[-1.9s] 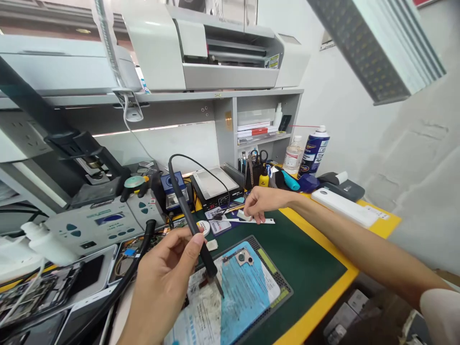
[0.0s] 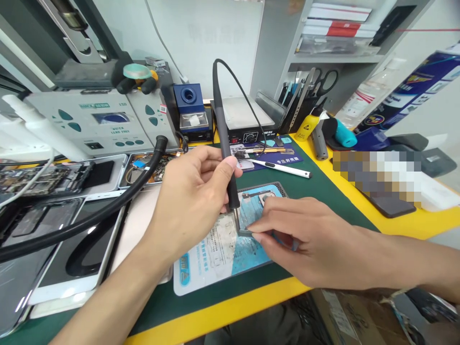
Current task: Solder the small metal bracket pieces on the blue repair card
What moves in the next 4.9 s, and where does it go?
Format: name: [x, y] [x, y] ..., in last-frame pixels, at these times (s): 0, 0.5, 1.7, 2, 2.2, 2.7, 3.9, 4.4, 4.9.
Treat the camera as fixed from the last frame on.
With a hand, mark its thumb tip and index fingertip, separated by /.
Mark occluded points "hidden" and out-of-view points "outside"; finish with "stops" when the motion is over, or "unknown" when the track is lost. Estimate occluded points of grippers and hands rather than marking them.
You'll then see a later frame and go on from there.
black soldering iron: [226, 155] [227, 158] [226, 161] [227, 161] [227, 161] [228, 162] [232, 162] stops
left hand: [240, 160]/[239, 170] [240, 160]/[236, 169] [239, 160]/[242, 173] [240, 161]/[242, 176] [240, 161]/[243, 176] [239, 161]/[244, 179] [243, 162]/[246, 175] [240, 162]/[244, 175] [242, 162]/[244, 171]
right hand: [266, 235]/[256, 245] [266, 236]/[256, 242] [265, 236]/[259, 247] [266, 237]/[259, 247] [266, 237]/[260, 249] [266, 238]/[263, 251] [264, 237]/[259, 246] stops

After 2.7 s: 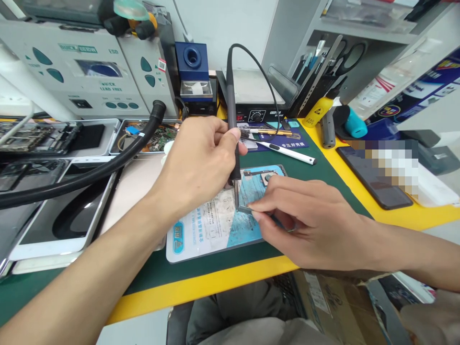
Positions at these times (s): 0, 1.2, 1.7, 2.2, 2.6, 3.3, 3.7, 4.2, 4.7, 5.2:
black soldering iron: [233, 130] [238, 131] [238, 132] [241, 130] [244, 127] [243, 128] [244, 128] stops
left hand: [246, 131]/[249, 153] [250, 133]/[252, 149] [247, 133]/[249, 148] [248, 133]/[250, 144] [253, 133]/[252, 143] [254, 133]/[252, 144] [254, 134]/[254, 144] [256, 135]/[256, 146] stops
right hand: [267, 214]/[263, 226] [264, 214]/[258, 222] [265, 215]/[257, 220] [264, 212]/[257, 220] [264, 210]/[261, 221] [264, 212]/[259, 223] [264, 210]/[257, 221] [264, 209]/[255, 219] stops

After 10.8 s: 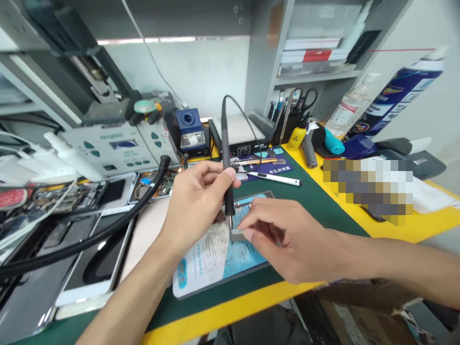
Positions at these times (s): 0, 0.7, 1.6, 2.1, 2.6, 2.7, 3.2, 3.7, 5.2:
small flat metal blade: [239, 236] [247, 230] [238, 240] [238, 242] [238, 242] stops
left hand: [239, 168]/[235, 179] [239, 174]/[238, 181] [244, 178]/[230, 181] stops
right hand: [253, 234]/[247, 241] [263, 233]/[259, 240] [253, 241]/[245, 248] [256, 244]/[246, 250] [253, 243]/[244, 249] [253, 244]/[243, 249] [253, 243]/[244, 247] [254, 243]/[247, 252] [250, 242]/[244, 251]

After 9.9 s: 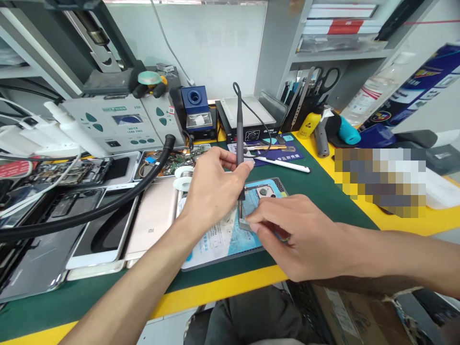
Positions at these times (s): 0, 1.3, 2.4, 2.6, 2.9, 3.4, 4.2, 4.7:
left hand: [254, 162]/[239, 165] [255, 163]/[241, 166] [256, 163]/[241, 167] [255, 163]/[241, 168] [256, 163]/[242, 167] [257, 163]/[243, 165] [252, 162]/[252, 166] [254, 166]/[252, 169]
right hand: [265, 230]/[263, 241] [261, 227]/[255, 235] [263, 228]/[257, 237] [263, 226]/[256, 234] [263, 228]/[257, 237] [264, 221]/[260, 229] stops

